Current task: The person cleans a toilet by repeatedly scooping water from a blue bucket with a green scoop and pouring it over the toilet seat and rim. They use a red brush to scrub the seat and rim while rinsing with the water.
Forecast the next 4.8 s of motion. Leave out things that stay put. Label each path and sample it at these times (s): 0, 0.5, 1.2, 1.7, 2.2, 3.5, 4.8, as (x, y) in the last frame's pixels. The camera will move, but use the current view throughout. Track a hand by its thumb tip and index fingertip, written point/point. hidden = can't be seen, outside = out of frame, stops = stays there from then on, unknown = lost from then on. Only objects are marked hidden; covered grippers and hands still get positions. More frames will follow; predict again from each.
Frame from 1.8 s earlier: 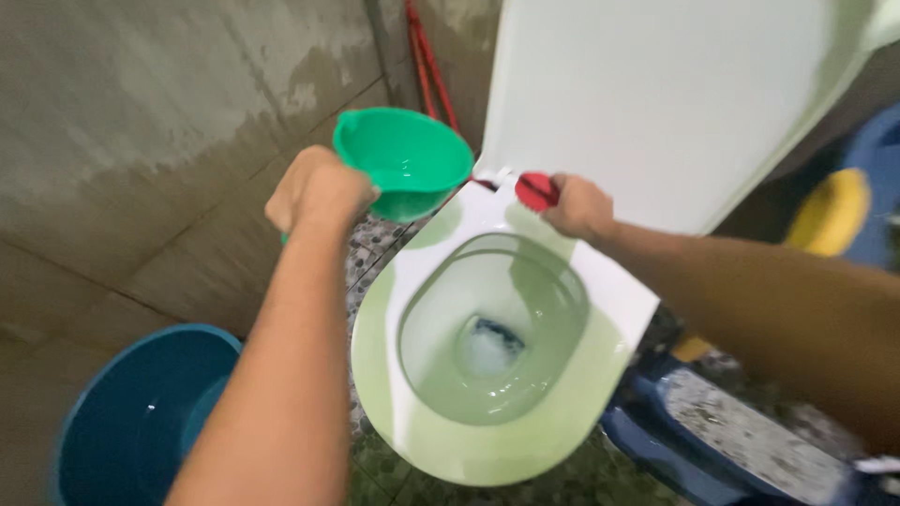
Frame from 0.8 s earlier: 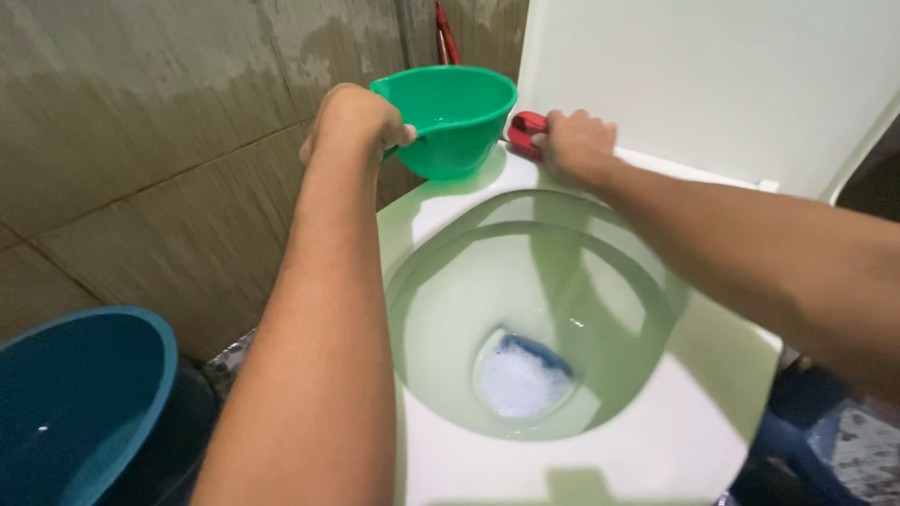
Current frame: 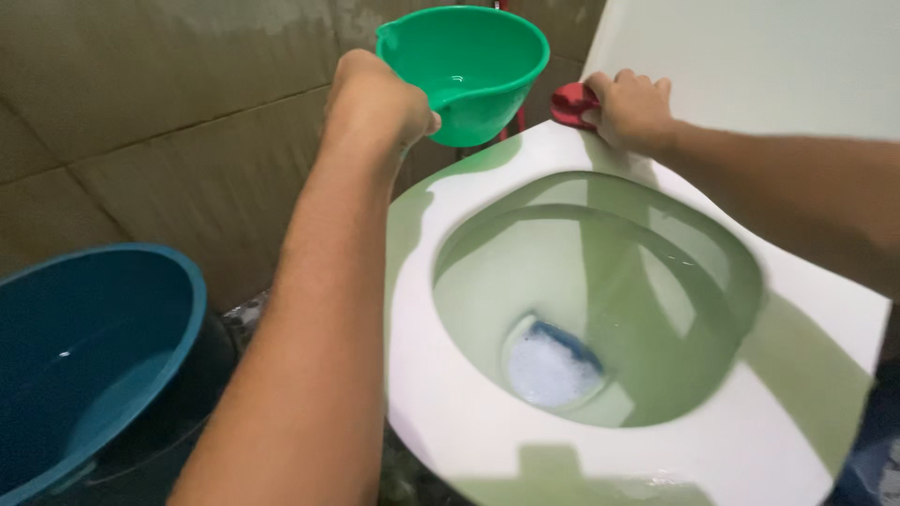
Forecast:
green plastic scoop: (463, 74) (462, 85) (487, 90) (456, 99) (420, 105) (617, 113) (737, 130)
red hand scrub brush: (578, 107) (574, 107) (679, 45) (665, 140) (588, 104) (829, 189) outside
left hand: (439, 122)/(403, 100) (431, 132)/(397, 109) (445, 141)/(420, 114) (416, 140)/(392, 109) (379, 149)/(354, 115) (574, 159)/(539, 131) (681, 178)/(641, 142)
right hand: (589, 113)/(592, 92) (594, 85)/(585, 76) (673, 88)/(671, 61) (651, 151)/(667, 123) (581, 128)/(582, 91) (845, 204)/(873, 155) outside

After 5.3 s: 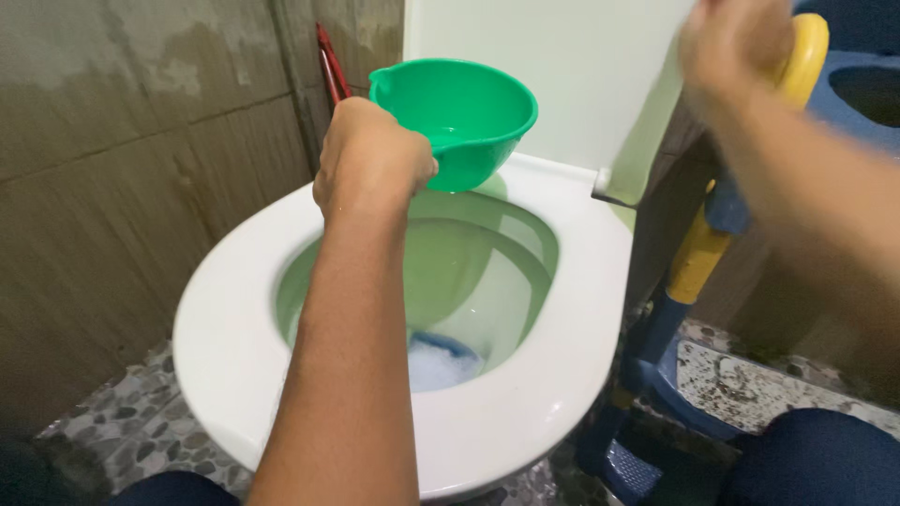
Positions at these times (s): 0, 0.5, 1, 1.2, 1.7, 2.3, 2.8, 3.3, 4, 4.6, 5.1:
green plastic scoop: (454, 122) (368, 116) (241, 9) outside outside outside outside outside outside outside outside
red hand scrub brush: (713, 10) (682, 11) (463, 70) (449, 67) (418, 127) (385, 32) (389, 104) (424, 46) outside (374, 44) (398, 32)
left hand: (425, 167)/(391, 145) (339, 167)/(301, 139) (206, 64)/(164, 40) outside outside outside outside outside outside outside outside
right hand: (656, 98)/(689, 70) (592, 103)/(612, 80) (485, 91)/(484, 80) (439, 66)/(445, 70) (431, 101)/(428, 108) outside/(402, 3) (414, 68)/(395, 69) (449, 29)/(439, 24) outside (392, 25)/(378, 37) (426, 9)/(402, 20)

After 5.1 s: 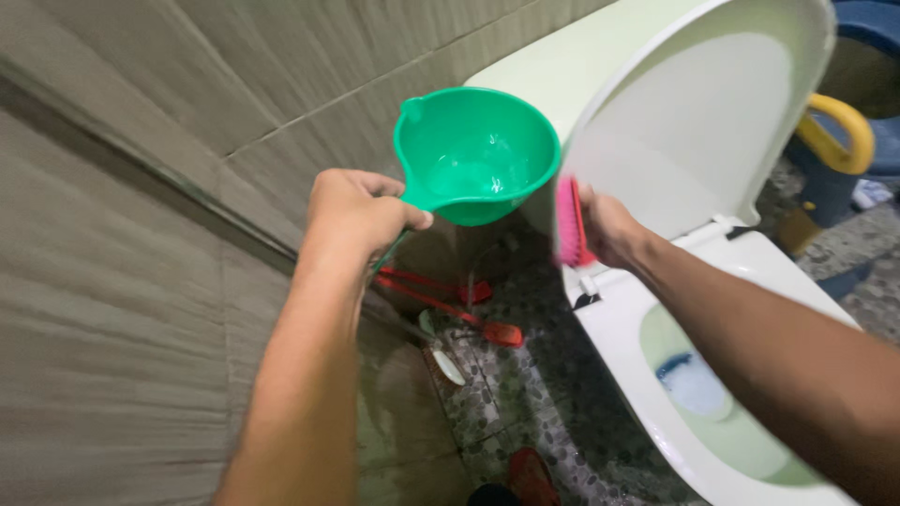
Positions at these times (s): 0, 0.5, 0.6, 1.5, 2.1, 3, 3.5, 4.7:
green plastic scoop: (475, 155) (502, 128) (529, 92) (500, 10) (503, 31) (545, 6) (531, 2) (520, 5)
red hand scrub brush: (572, 221) (593, 204) (604, 190) (622, 171) (644, 73) (727, 74) (687, 85) (587, 184)
left hand: (424, 221)/(406, 194) (440, 208)/(418, 170) (453, 177)/(444, 134) (497, 85)/(481, 93) (501, 111)/(478, 113) (531, 100)/(505, 89) (523, 95)/(498, 86) (523, 108)/(498, 108)
right hand: (576, 190)/(561, 209) (604, 193)/(598, 194) (617, 181)/(612, 174) (641, 137)/(625, 140) (656, 62)/(667, 60) (717, 67)/(730, 50) (677, 85)/(688, 77) (600, 193)/(611, 181)

